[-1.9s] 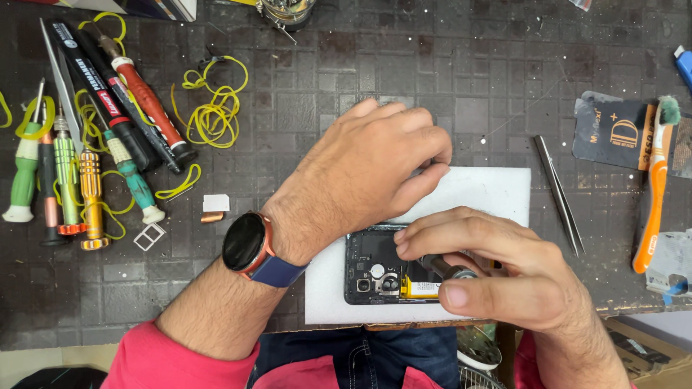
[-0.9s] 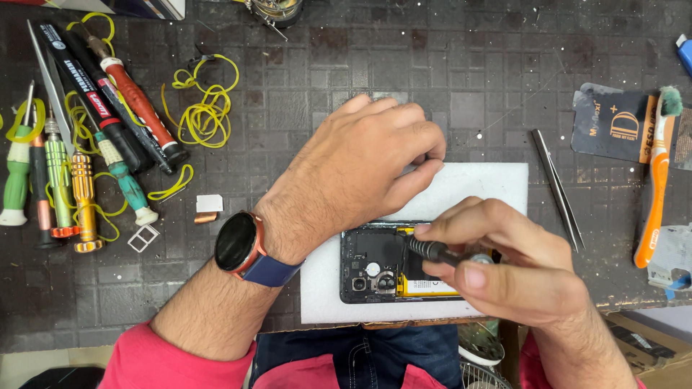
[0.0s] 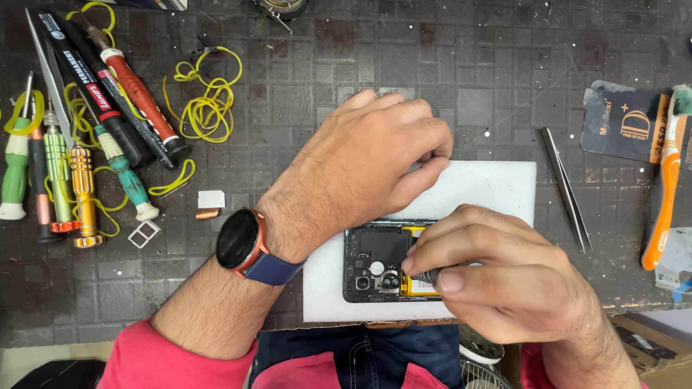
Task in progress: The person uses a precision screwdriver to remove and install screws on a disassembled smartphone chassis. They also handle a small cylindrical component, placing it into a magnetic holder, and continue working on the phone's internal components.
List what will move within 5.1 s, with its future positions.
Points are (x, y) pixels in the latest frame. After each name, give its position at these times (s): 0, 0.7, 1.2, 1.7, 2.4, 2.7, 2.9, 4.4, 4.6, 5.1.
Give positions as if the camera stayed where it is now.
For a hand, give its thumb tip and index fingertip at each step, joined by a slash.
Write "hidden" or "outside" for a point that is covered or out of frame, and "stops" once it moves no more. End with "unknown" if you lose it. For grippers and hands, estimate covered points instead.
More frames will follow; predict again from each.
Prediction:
black precision screwdriver: (435, 277) (451, 290) (449, 301) (455, 301) (450, 288) (450, 275) (444, 298) (441, 345) (442, 347) (442, 337)
right hand: (433, 282)/(447, 275) (446, 331)/(444, 308) (444, 342)/(446, 329) (446, 333)/(443, 333) (441, 326)/(448, 313) (440, 295)/(449, 285) (432, 303)/(443, 275) (462, 382)/(439, 374) (451, 375)/(440, 373) (431, 375)/(436, 339)

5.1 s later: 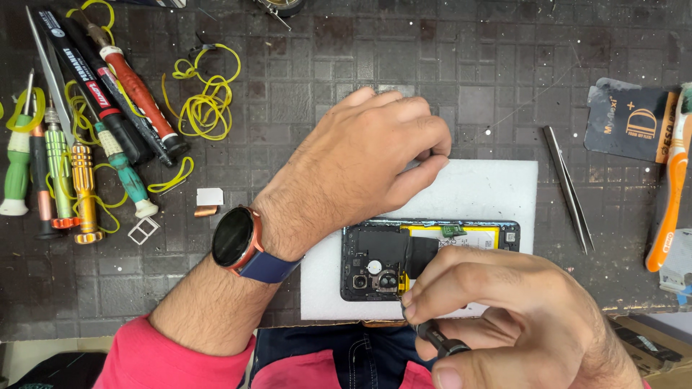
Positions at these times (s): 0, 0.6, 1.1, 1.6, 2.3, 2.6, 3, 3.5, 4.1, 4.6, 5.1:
black precision screwdriver: (438, 339) (440, 283) (430, 270) (430, 276) (433, 283) (432, 281) (434, 289) (419, 274) (444, 173) (424, 183) (402, 219)
left hand: (438, 165)/(430, 158) (439, 163)/(427, 156) (435, 159)/(425, 154) (436, 163)/(424, 154) (437, 162)/(428, 155) (436, 162)/(427, 155) (439, 165)/(427, 158) (439, 167)/(430, 158) (431, 111)/(427, 102) (422, 113)/(413, 105) (425, 116)/(416, 110)
right hand: (427, 377)/(430, 341) (435, 315)/(464, 272) (422, 295)/(459, 273) (409, 304)/(451, 279) (413, 299)/(433, 287) (413, 300)/(434, 284) (413, 312)/(422, 295) (422, 288)/(427, 268) (417, 197)/(446, 122) (410, 195)/(437, 136) (397, 227)/(393, 187)

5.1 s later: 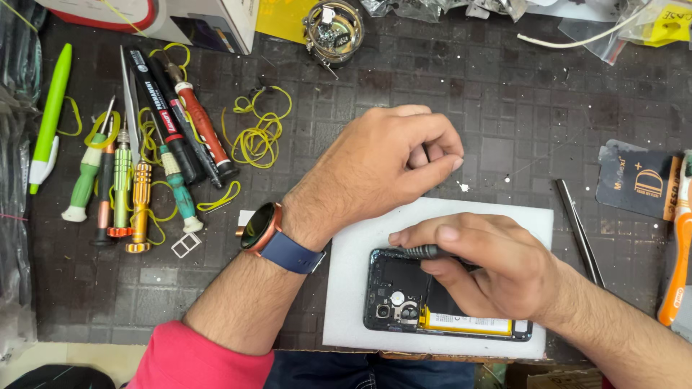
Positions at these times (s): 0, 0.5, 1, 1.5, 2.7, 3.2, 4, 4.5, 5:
black precision screwdriver: (435, 252) (430, 258) (431, 276) (431, 267) (402, 336) (392, 331) (398, 301) (391, 321) (392, 349)
right hand: (426, 260)/(434, 222) (428, 264)/(437, 237) (412, 306)/(404, 290) (422, 295)/(419, 275) (400, 336)/(379, 370) (398, 318)/(374, 364) (392, 326)/(385, 311) (387, 350)/(376, 339) (397, 343)/(374, 383)

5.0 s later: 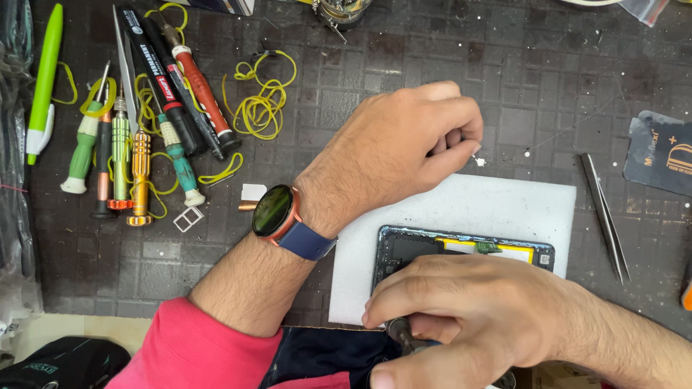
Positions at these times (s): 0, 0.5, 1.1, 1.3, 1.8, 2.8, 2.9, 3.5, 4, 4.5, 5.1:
black precision screwdriver: (404, 338) (398, 342) (405, 319) (408, 326) (401, 338) (403, 332) (403, 325) (409, 329) (415, 333) (417, 349) (416, 355)
right hand: (409, 330)/(385, 376) (401, 388)/(388, 308) (410, 341)/(391, 352) (405, 341)/(386, 367) (401, 338)/(374, 372) (402, 345)/(381, 369) (402, 336)/(378, 361) (407, 323)/(390, 313) (414, 340)/(391, 378) (428, 360)/outside (432, 358)/(398, 388)

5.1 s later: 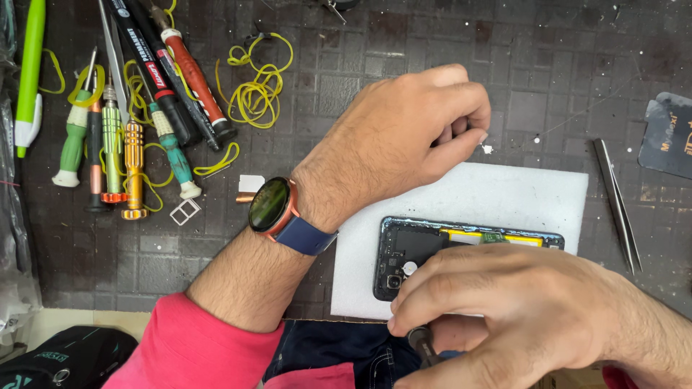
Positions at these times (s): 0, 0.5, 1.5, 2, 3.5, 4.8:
black precision screwdriver: (424, 348) (423, 356) (460, 244) (441, 248) (437, 225) (439, 238)
right hand: (440, 350)/(406, 383) (454, 384)/(417, 324) (447, 258)/(446, 244) (428, 279)/(419, 258) (430, 248)/(450, 207) (427, 276)/(422, 253)

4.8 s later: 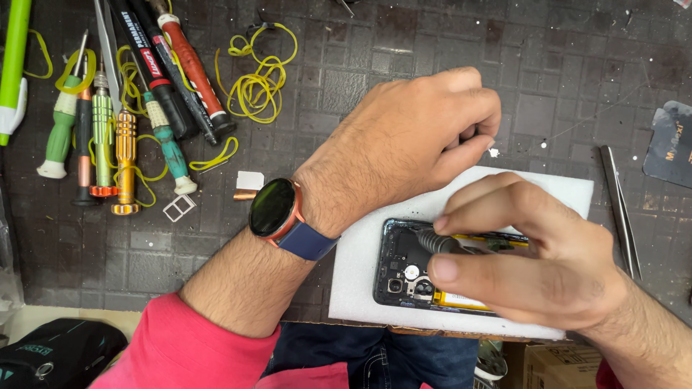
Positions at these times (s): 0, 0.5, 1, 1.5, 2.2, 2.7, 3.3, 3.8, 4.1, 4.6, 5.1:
black precision screwdriver: (449, 246) (437, 261) (442, 280) (447, 301) (446, 313) (439, 315) (447, 305) (447, 307) (442, 310) (450, 305) (437, 307)
right hand: (434, 285)/(431, 262) (444, 268)/(441, 247) (446, 283)/(426, 273) (422, 309)/(417, 331) (447, 328)/(420, 350) (412, 318)/(392, 356) (431, 311)/(420, 335) (433, 329)/(414, 342) (428, 323)/(414, 344) (430, 346)/(426, 330) (404, 327)/(398, 339)

